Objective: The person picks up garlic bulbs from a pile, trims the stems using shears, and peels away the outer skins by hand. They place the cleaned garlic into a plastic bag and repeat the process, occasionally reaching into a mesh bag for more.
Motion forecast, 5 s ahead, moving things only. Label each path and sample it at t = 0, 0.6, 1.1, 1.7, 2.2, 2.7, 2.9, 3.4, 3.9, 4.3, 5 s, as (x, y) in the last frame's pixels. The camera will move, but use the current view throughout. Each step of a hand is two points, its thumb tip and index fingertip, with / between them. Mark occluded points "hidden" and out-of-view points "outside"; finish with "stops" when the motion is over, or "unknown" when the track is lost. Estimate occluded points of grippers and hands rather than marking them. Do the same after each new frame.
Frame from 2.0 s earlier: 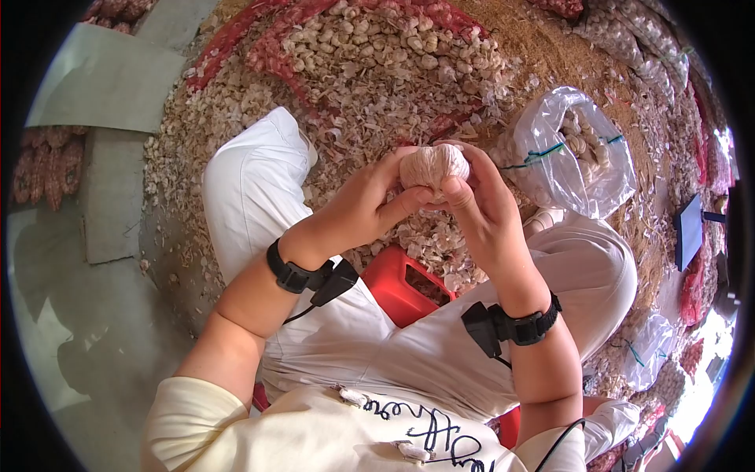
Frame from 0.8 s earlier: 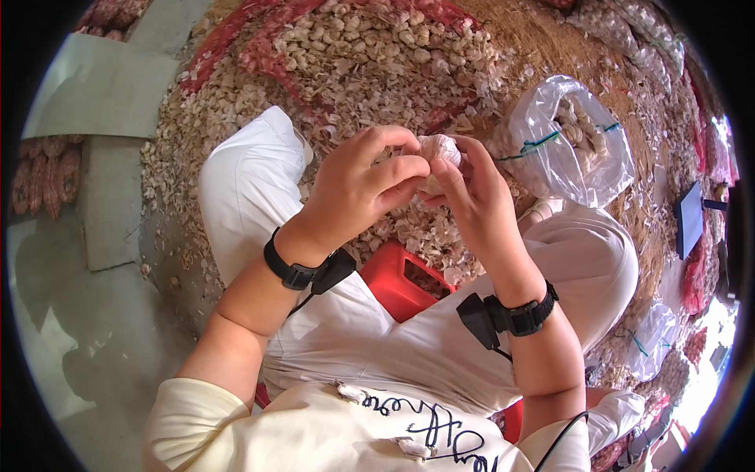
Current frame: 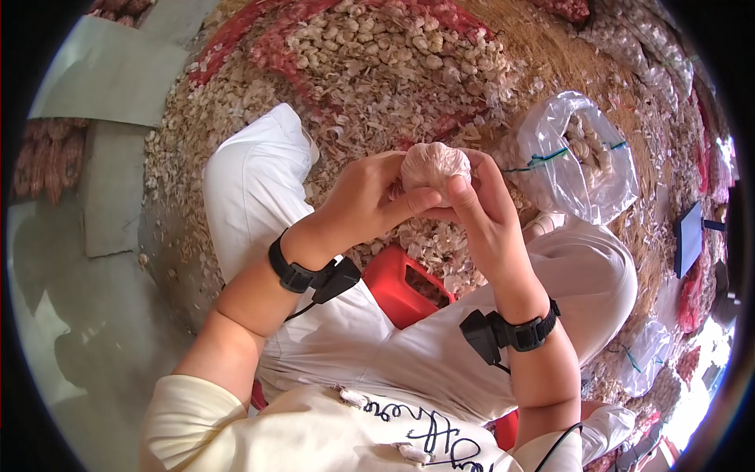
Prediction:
white garlic bulb: (435, 169) (430, 179) (442, 181) (454, 191) (448, 190) (464, 183) (463, 183) (474, 188) (466, 191) (465, 181) (455, 162)
left hand: (442, 196)/(432, 173) (433, 185)/(439, 154) (417, 160)/(443, 148) (446, 232)/(444, 156) (420, 167)/(414, 163) (442, 200)/(444, 163) (441, 193)/(442, 172) (419, 156)/(415, 140) (432, 199)/(442, 178) (443, 178)/(445, 166) (458, 189)/(446, 146)
right hand: (457, 173)/(446, 153) (448, 179)/(437, 159) (477, 159)/(439, 154) (495, 167)/(447, 151) (471, 168)/(444, 156) (501, 156)/(463, 149) (495, 158)/(462, 148) (506, 161)/(467, 154) (495, 160)/(462, 155) (480, 150)/(466, 163) (488, 154)/(462, 144)

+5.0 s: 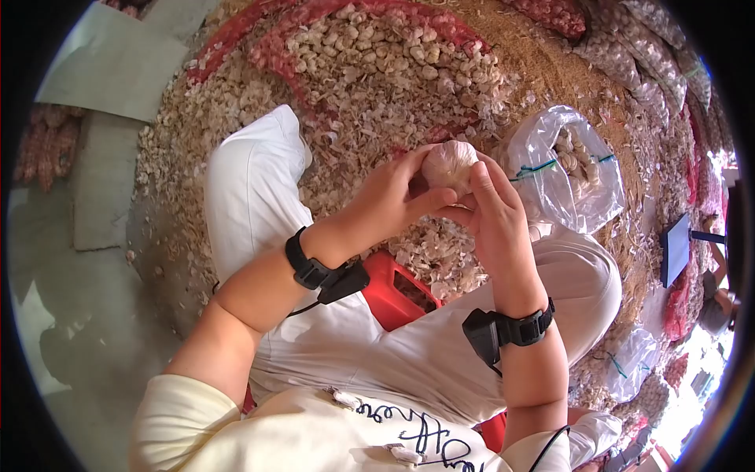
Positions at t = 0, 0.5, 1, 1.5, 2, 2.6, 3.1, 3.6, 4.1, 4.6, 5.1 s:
white garlic bulb: (449, 169) (449, 170) (476, 184) (456, 196) (455, 188) (421, 173) (371, 158) (379, 168) (388, 180) (401, 196) (388, 184)
shears with red and yellow handles: (414, 188) (414, 188) (414, 188) (414, 188) (414, 188) (414, 188) (414, 188) (420, 179) (408, 193) (441, 192) (442, 200)
left hand: (452, 195)/(441, 154) (438, 180)/(444, 154) (427, 171)/(428, 163) (439, 200)/(429, 194) (420, 167)/(419, 124) (433, 205)/(425, 135) (378, 141)/(379, 149) (419, 167)/(408, 163) (410, 183)/(400, 177) (419, 159)/(423, 166) (391, 135)/(420, 151)
right hand: (481, 163)/(456, 153) (483, 161)/(447, 155) (503, 156)/(461, 165) (480, 158)/(449, 167) (479, 157)/(441, 162) (432, 199)/(439, 151) (511, 178)/(514, 152) (533, 198)/(535, 177) (521, 188)/(522, 166) (450, 222)/(454, 173) (432, 197)/(448, 166)

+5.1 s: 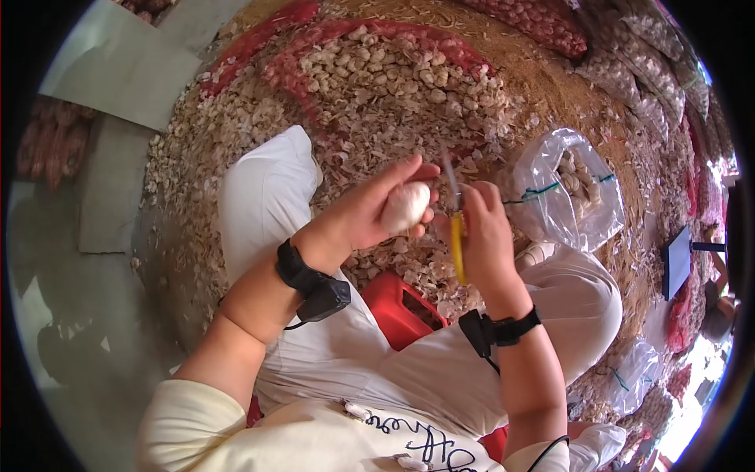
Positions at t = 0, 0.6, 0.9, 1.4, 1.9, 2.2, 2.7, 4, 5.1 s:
white garlic bulb: (406, 206) (398, 159) (409, 167) (408, 166) (407, 159) (408, 162) (407, 157) (417, 231) hidden
shears with red and yellow handles: (455, 222) (445, 217) (445, 210) (445, 213) (448, 212) (448, 213) (447, 214) (534, 201) (574, 250)
left hand: (410, 161)/(435, 176) (363, 127)/(421, 148) (374, 144)/(424, 143) (382, 143)/(422, 148) (400, 161)/(413, 133) (412, 173)/(415, 136) (411, 160)/(408, 130) (421, 199)/(431, 218) (452, 119)/(452, 103)
right hand: (444, 219)/(460, 190) (438, 221)/(444, 187) (444, 217)/(448, 182) (441, 221)/(449, 195) (446, 217)/(456, 190) (444, 221)/(453, 195) (435, 223)/(448, 202) (520, 205)/(512, 187) (603, 214)/(566, 210)

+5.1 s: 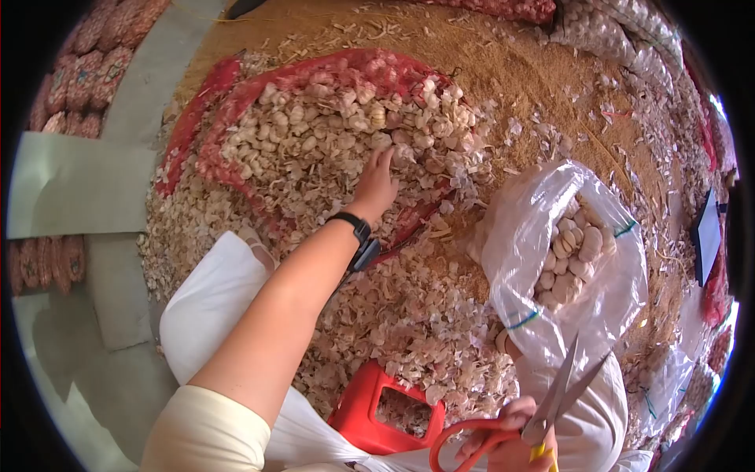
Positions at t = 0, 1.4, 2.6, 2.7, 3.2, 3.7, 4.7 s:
shears with red and yellow handles: (533, 430) (369, 444) (344, 423) (346, 423) (348, 423) (379, 382) hidden
garlic bulb with brownish skin: hidden (252, 416) (282, 411) (286, 410) (290, 405) (289, 423) (316, 424)
left hand: (396, 180)/(392, 156) (260, 443)/(262, 385) (299, 450)/(309, 398) (304, 449)/(309, 396) (303, 441)/(315, 386) (249, 424)/(312, 393) (315, 451)/(310, 408)
right hand: (546, 467)/(510, 417) (346, 445)/(360, 426) (344, 432)/(339, 414) (345, 428)/(341, 413) (337, 429)/(344, 409) (360, 384)/(387, 341) (324, 440)/(326, 393)

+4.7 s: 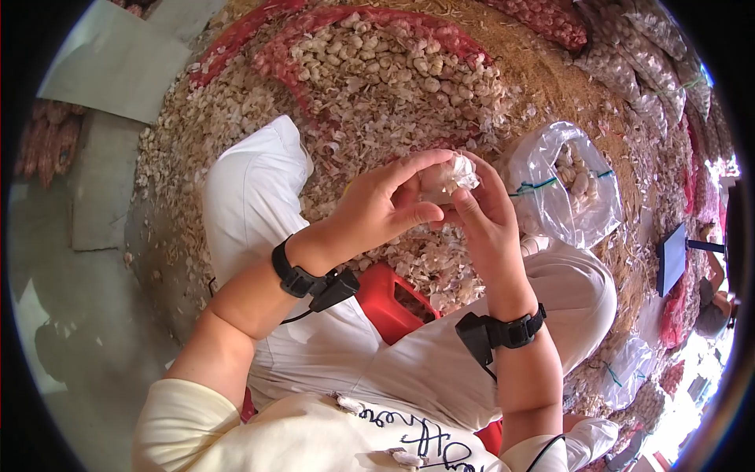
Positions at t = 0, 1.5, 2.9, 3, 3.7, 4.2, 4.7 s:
garlic bulb with brownish skin: (447, 178) (445, 186) (428, 175) (429, 180) (432, 195) (433, 202) (432, 192)
left hand: (436, 212)/(440, 168) (435, 191)/(441, 162) (439, 206)/(433, 150) (442, 215)/(433, 153) (444, 229)/(449, 176) (442, 232)/(452, 187) (444, 219)/(435, 170)
right hand: (462, 183)/(459, 153) (457, 196)/(455, 161) (451, 197)/(461, 167) (439, 205)/(452, 170) (450, 206)/(448, 179) (450, 215)/(445, 186) (455, 205)/(447, 184)

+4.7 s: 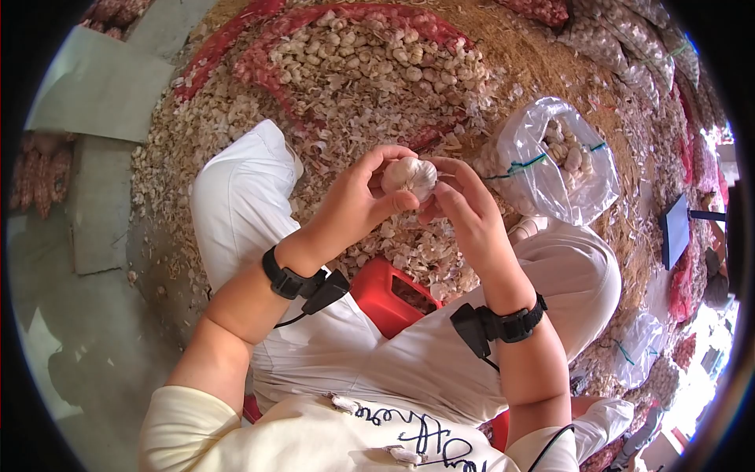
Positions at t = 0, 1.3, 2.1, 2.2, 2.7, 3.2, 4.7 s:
garlic bulb with brownish skin: (409, 179) (418, 194) (422, 180) (424, 184) (417, 180) (424, 179) (425, 195)
left hand: (421, 205)/(411, 157) (429, 219)/(422, 171) (413, 198)/(421, 160) (420, 205)/(428, 167) (414, 208)/(411, 153) (409, 197)/(414, 160) (409, 209)/(409, 195)
right hand: (435, 191)/(426, 169) (450, 167)/(438, 174) (435, 182)/(436, 173) (445, 178)/(440, 177) (452, 173)/(458, 135) (450, 180)/(423, 158) (421, 216)/(426, 161)

